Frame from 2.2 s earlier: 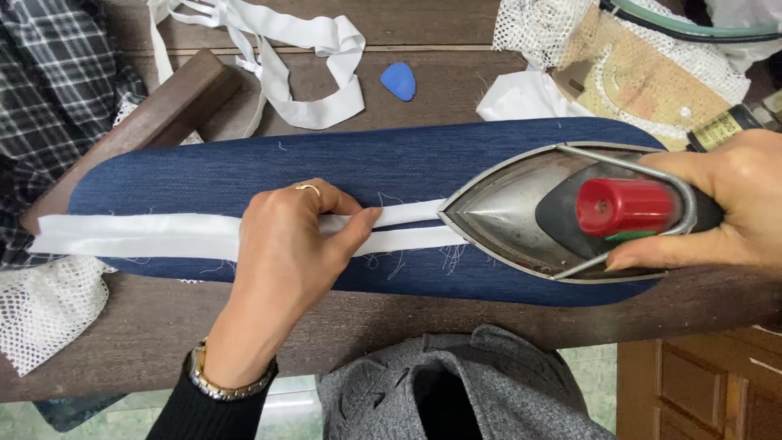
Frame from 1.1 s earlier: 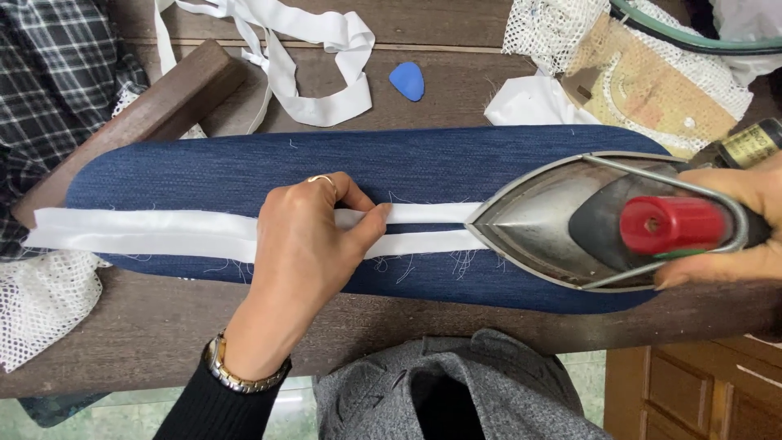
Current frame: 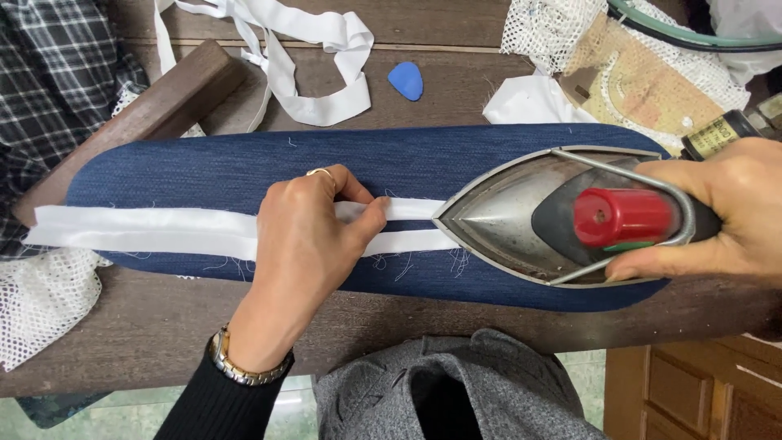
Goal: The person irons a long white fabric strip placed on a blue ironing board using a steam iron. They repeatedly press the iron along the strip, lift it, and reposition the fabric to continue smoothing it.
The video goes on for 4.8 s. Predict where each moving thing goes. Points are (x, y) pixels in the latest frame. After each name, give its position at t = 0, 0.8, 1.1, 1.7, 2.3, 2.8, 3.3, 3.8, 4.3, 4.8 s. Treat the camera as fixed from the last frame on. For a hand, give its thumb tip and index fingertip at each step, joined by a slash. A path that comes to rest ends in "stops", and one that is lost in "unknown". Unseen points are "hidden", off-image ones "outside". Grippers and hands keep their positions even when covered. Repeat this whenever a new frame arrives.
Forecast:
steam iron with red knob: (574, 218) (573, 216) (574, 217) (573, 217) (574, 216) (577, 218) (578, 219) (577, 218) (575, 218) (553, 214)
long folded white fabric strip: (391, 226) (374, 234) (372, 234) (375, 234) (376, 235) (377, 228) (374, 226) (372, 226) stops
left hand: (382, 204)/(363, 218) (357, 247)/(334, 239) (321, 235)/(343, 238) (363, 248)/(354, 241) (361, 237)/(338, 245) (353, 229)/(339, 224) (351, 205)/(331, 213) (344, 206)/(324, 211) (341, 202)/(318, 210) (340, 195)/(314, 207)
right hand: (621, 284)/(601, 206) (616, 273)/(605, 198) (616, 276)/(604, 202) (615, 275)/(602, 198) (618, 278)/(605, 199) (621, 277)/(607, 201) (621, 278)/(610, 204) (621, 279)/(610, 203) (617, 280)/(607, 203) (596, 279)/(581, 201)

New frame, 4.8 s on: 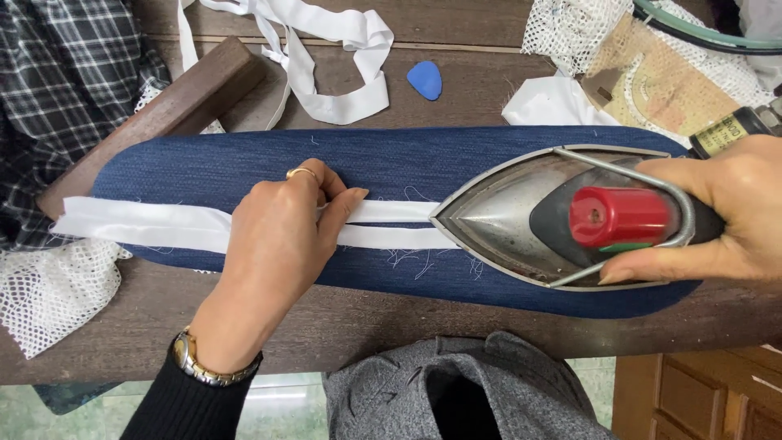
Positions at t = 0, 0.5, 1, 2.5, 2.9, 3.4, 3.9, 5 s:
steam iron with red knob: (572, 218) (568, 216) (567, 218) (570, 216) (565, 214) (546, 212) (501, 209) (475, 214)
long folded white fabric strip: (384, 224) (379, 226) (376, 226) (379, 223) (377, 221) (375, 220) (362, 222) (338, 216)
long dark wooden block: (161, 119) (161, 119) (161, 119) (161, 119) (161, 119) (161, 119) (161, 119) (174, 105)
left hand: (357, 193)/(330, 205) (339, 232)/(323, 221) (340, 234)/(326, 228) (333, 206)/(305, 215) (333, 204)/(305, 216) (332, 202)/(306, 215) (333, 204)/(308, 214) (99, 130)/(150, 128)
right hand: (616, 285)/(602, 205) (611, 279)/(601, 205) (610, 278)/(607, 203) (610, 276)/(610, 204) (607, 274)/(601, 203) (587, 269)/(592, 200) (529, 263)/(587, 193) (478, 256)/(547, 200)

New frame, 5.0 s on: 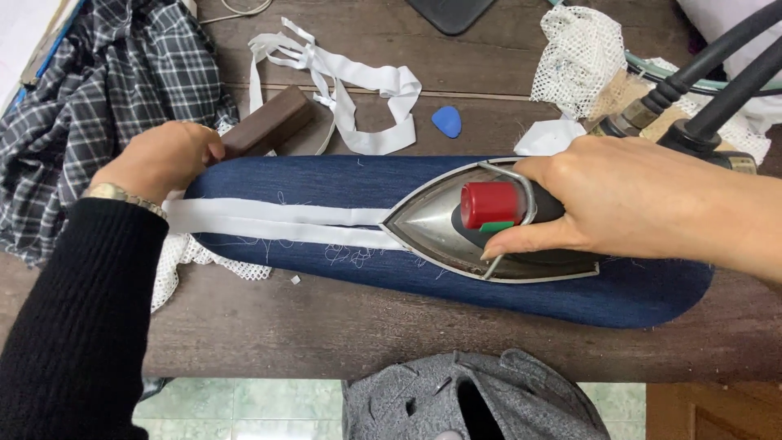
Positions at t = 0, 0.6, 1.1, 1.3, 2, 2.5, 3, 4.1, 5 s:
steam iron with red knob: (489, 220) (492, 220) (494, 222) (502, 222) (608, 244) (752, 299) outside (460, 7) (460, 7)
long folded white fabric strip: (367, 227) (367, 227) (367, 227) (367, 227) (367, 227) (367, 227) (367, 227) (367, 227) (410, 226)
long dark wooden block: (242, 138) (244, 136) (207, 88) (242, 191) (380, 251) (538, 238) (520, 234) (519, 222) (367, 327)
left hand: (186, 155)/(222, 156) (228, 167)/(221, 138) (178, 167)/(135, 81) (194, 256)/(169, 175) (330, 292)/(325, 224) (521, 272)/(547, 204) (516, 262)/(530, 202) (489, 256)/(520, 196) (374, 345)/(374, 299)
right hand: (491, 252)/(548, 210) (512, 263)/(529, 194) (508, 262)/(551, 208) (520, 262)/(557, 210) (656, 279)/(662, 243) outside outside outside (625, 232)/(624, 216)

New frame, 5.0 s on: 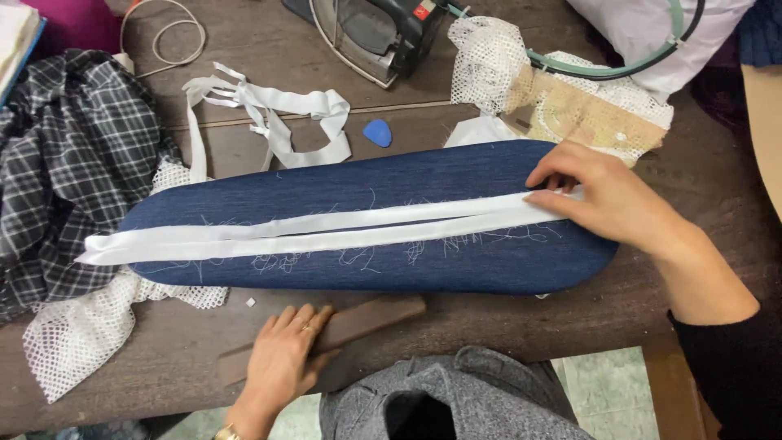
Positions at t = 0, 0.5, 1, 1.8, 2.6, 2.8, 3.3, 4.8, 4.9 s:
long folded white fabric strip: (348, 230) (339, 234) (360, 226) (429, 214) (410, 216) stops
long dark wooden block: (325, 335) (341, 317) stops
left hand: (336, 351)/(330, 306) (342, 339)/(339, 293) (70, 242)/(65, 278) (193, 246)/(187, 232) (249, 230)/(242, 209) (295, 236)/(284, 211) (307, 236)/(289, 232) (317, 222)/(300, 236) (315, 220)/(301, 228)
right hand: (532, 201)/(530, 188) (526, 213)/(529, 201) (564, 205)/(566, 188) (678, 182)/(683, 181) (576, 193)/(575, 191) (577, 200)/(576, 197) (575, 203)/(579, 200) (584, 191)/(595, 199) (584, 192)/(596, 199)

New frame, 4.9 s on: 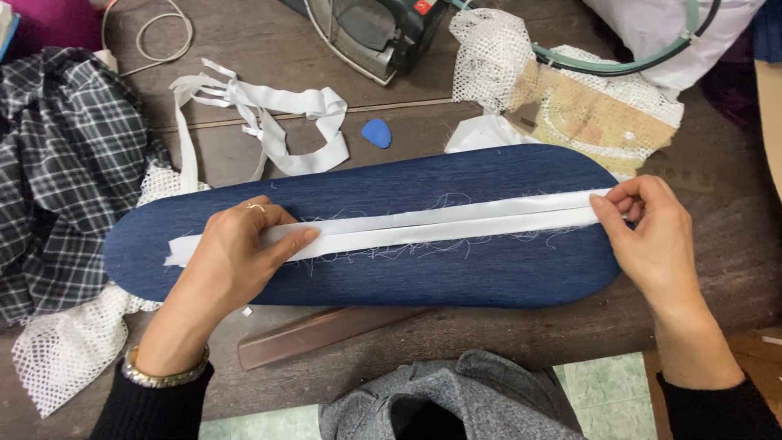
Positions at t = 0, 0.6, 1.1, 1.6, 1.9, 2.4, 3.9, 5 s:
steam iron with red knob: (371, 29) (371, 29) (371, 29) (371, 29) (371, 29) (371, 29) outside (577, 150)
long folded white fabric strip: (409, 227) (403, 224) (399, 225) (396, 226) (395, 227) (401, 227) (388, 227) (388, 227)
left hand: (312, 234)/(297, 242) (312, 230)/(291, 232) (322, 245)/(331, 232) (318, 265)/(331, 230) (338, 275)/(343, 229) (365, 276)/(373, 223) (353, 268)/(371, 216) (366, 271)/(375, 219)
right hand: (596, 199)/(609, 207) (595, 197)/(608, 203) (597, 199)/(608, 205) (599, 200)/(611, 206) (598, 199)/(609, 207) (599, 200)/(611, 207) outside (624, 117)/(642, 123)

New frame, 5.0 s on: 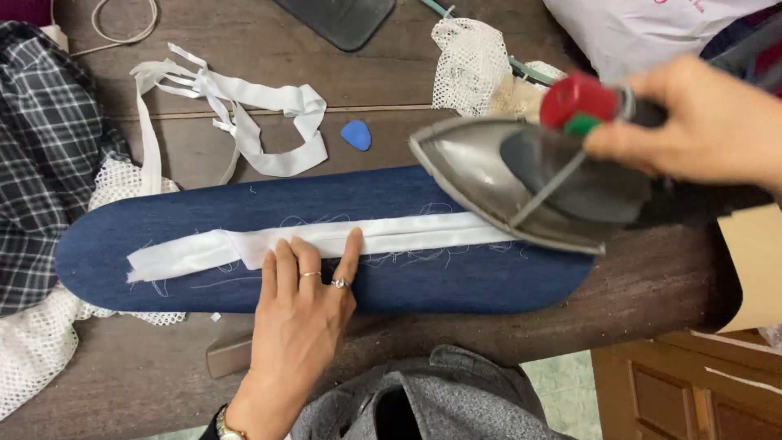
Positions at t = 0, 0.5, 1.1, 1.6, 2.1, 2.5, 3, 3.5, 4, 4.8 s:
steam iron with red knob: (550, 174) (542, 239) (516, 239) (494, 239) (495, 242) (494, 243) (482, 244) (465, 246) (423, 250) (374, 266)
long folded white fabric strip: (373, 236) (373, 236) (373, 236) (373, 236) (373, 236) (373, 236) (373, 236) (373, 236) (373, 236) (270, 246)
left hand: (344, 284)/(355, 233) (345, 286)/(356, 235) (327, 283)/(321, 240) (328, 285)/(318, 239) (349, 287)/(347, 235) (343, 284)/(344, 233) (341, 282)/(343, 231) (340, 282)/(342, 233) (316, 286)/(296, 240) (174, 256)/(118, 254)
right hand: (592, 146)/(607, 153) (580, 245)/(564, 205) (551, 246)/(542, 211) (527, 250)/(544, 223) (533, 256)/(547, 216) (539, 262)/(543, 217) (522, 264)/(539, 219) (506, 260)/(529, 227) (459, 263)/(492, 230) (408, 268)/(460, 222)

